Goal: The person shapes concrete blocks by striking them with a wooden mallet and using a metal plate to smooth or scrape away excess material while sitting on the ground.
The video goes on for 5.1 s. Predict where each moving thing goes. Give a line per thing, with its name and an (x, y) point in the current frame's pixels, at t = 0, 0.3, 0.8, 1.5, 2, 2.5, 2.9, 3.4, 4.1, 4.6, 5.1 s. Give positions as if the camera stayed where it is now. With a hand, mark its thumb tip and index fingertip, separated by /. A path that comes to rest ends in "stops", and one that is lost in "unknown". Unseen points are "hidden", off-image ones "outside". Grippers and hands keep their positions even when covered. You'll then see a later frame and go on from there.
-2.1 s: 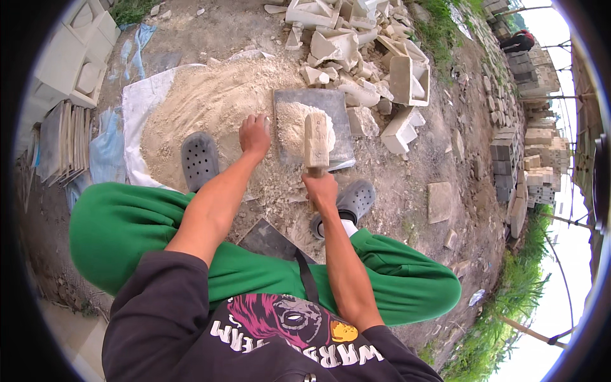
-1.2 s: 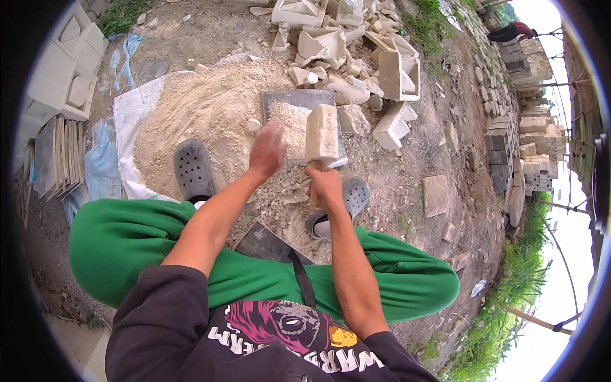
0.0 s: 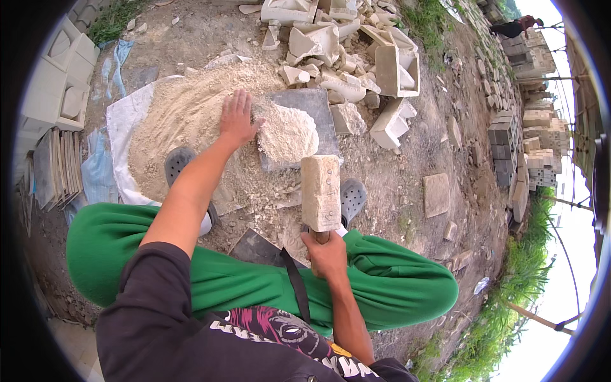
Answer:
wooden mallet: (321, 197) (318, 197) (317, 199) (316, 169) (302, 178) (305, 179) (307, 180) (304, 180) (308, 179) (326, 176) (311, 176)
left hand: (265, 122)/(253, 96) (286, 143)/(291, 116) unknown
right hand: (303, 235)/(313, 237) (303, 235)/(312, 237) (303, 236)/(313, 237) (298, 208)/(304, 212) (293, 212)/(302, 215) (293, 212)/(302, 215) (292, 212)/(302, 216) (291, 213)/(301, 216) (293, 210)/(302, 214) (305, 202)/(309, 208) (294, 206)/(300, 212)

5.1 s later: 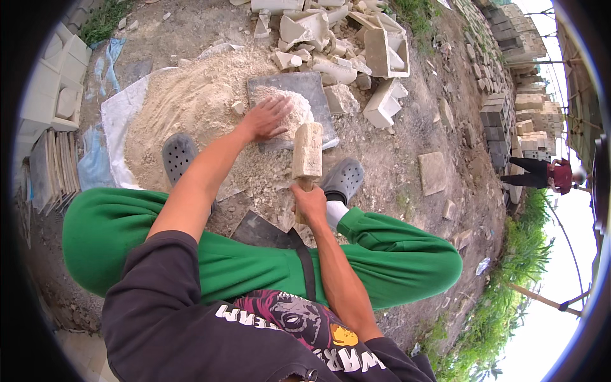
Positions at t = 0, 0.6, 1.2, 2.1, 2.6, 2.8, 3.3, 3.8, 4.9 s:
wooden mallet: (307, 155) (306, 157) (322, 147) (341, 143) (324, 120) (315, 115) (311, 118) (308, 119) (306, 124)
square grey metal plate: (292, 111) (292, 111) (292, 111) (292, 108) (192, 63) (154, 81) (134, 109) (136, 98) (135, 74)
right hand: (292, 185)/(299, 192) (293, 189)/(300, 192) (301, 175)/(304, 181) (315, 162)/(316, 168) (297, 143)/(297, 150) (288, 140)/(290, 146) (285, 145)/(286, 153) (283, 149)/(284, 156) (283, 154)/(281, 162)

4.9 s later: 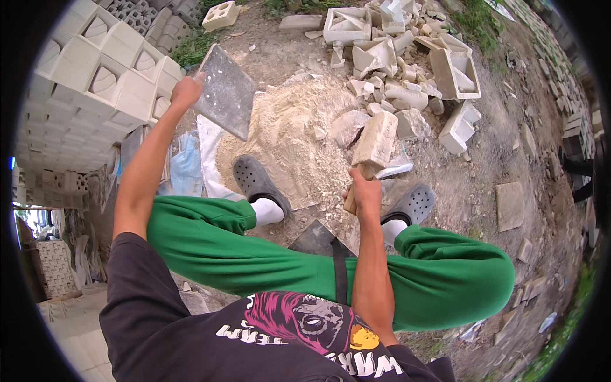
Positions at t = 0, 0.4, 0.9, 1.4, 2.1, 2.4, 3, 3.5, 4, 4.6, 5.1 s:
wooden mallet: (374, 144) (398, 146) (405, 155) (389, 154) (379, 157) (382, 162) (368, 133) (397, 87) (385, 151) (381, 147) (387, 115)
square grey metal plate: (225, 93) (299, 86) (363, 134) (367, 137) stops
small pale concrete chunk: (320, 133) (320, 133) (320, 133) (321, 133) (353, 133) (355, 138) (355, 138) (355, 138) (355, 138) (359, 137) (361, 137)
left hand: (203, 75)/(191, 87) (266, 76)/(261, 97) (330, 131)/(333, 149) (318, 141)/(319, 130) (351, 139)/(349, 126) (346, 138)/(345, 129) (325, 144)/(325, 142) (349, 162)/(344, 159) (351, 153)/(342, 140) (361, 141)/(360, 141) (358, 135)/(357, 136)
right hand: (352, 170)/(352, 178) (369, 161)/(368, 171) (379, 168)/(378, 176) (364, 171)/(364, 182) (357, 179)/(364, 188) (357, 183)/(361, 189) (357, 162)/(364, 166) (374, 123)/(380, 127) (373, 180)/(379, 182) (368, 174)/(375, 177) (371, 151)/(376, 155)

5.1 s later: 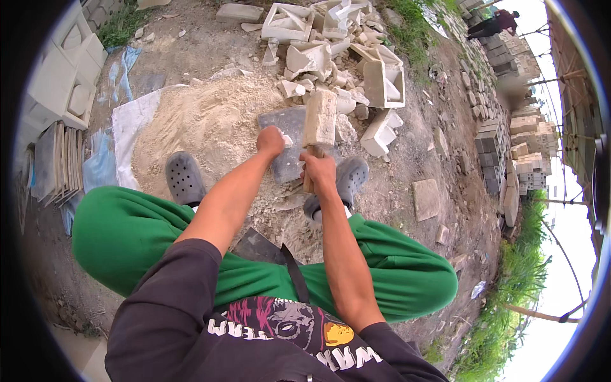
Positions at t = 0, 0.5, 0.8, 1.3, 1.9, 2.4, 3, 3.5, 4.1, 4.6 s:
wooden mallet: (320, 122) (337, 143) (316, 147) (304, 149) (320, 145) (313, 144) (332, 123) (321, 132) (301, 141) (301, 146)
right hand: (301, 157)/(305, 160) (317, 171)/(316, 175) (299, 176)/(302, 179) (294, 178)/(300, 182) (305, 171)/(309, 176) (299, 171)/(304, 178) (307, 151)/(311, 157) (299, 160)/(302, 164) (296, 170)/(301, 173) (294, 174)/(297, 179)

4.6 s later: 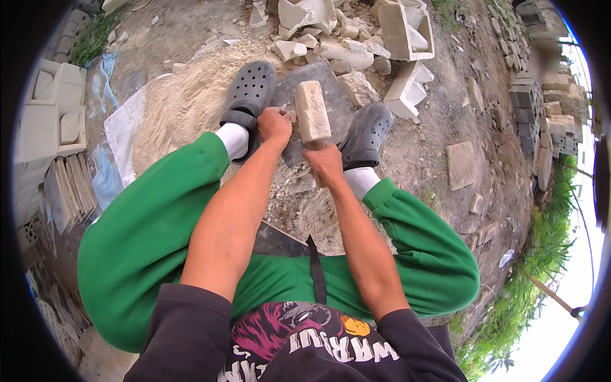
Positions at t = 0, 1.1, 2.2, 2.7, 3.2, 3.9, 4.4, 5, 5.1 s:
wooden mallet: (312, 115) (315, 114) (312, 108) (327, 98) (315, 115) (330, 112) (304, 111) (309, 118) (304, 112)
right hand: (307, 150)/(313, 154) (303, 145)/(311, 147) (307, 147)/(313, 149) (313, 139)/(318, 139) (308, 151)/(315, 152) (313, 148)/(320, 147) (315, 146)/(324, 147) (314, 154)/(322, 155) (314, 149)/(324, 148)

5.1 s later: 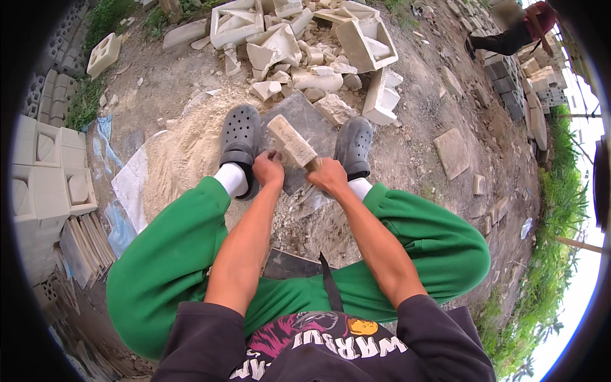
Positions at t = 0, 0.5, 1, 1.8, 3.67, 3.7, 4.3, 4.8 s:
wooden mallet: (293, 143) (299, 152) (313, 128) (302, 140) (301, 143) (305, 143) (309, 127) (315, 114)
right hand: (309, 175)/(318, 172) (300, 185)/(305, 184) (299, 166)/(308, 163) (303, 170)/(308, 174) (302, 172)/(308, 171) (304, 176)/(311, 177) (303, 167)/(310, 170) (299, 161)/(305, 162)

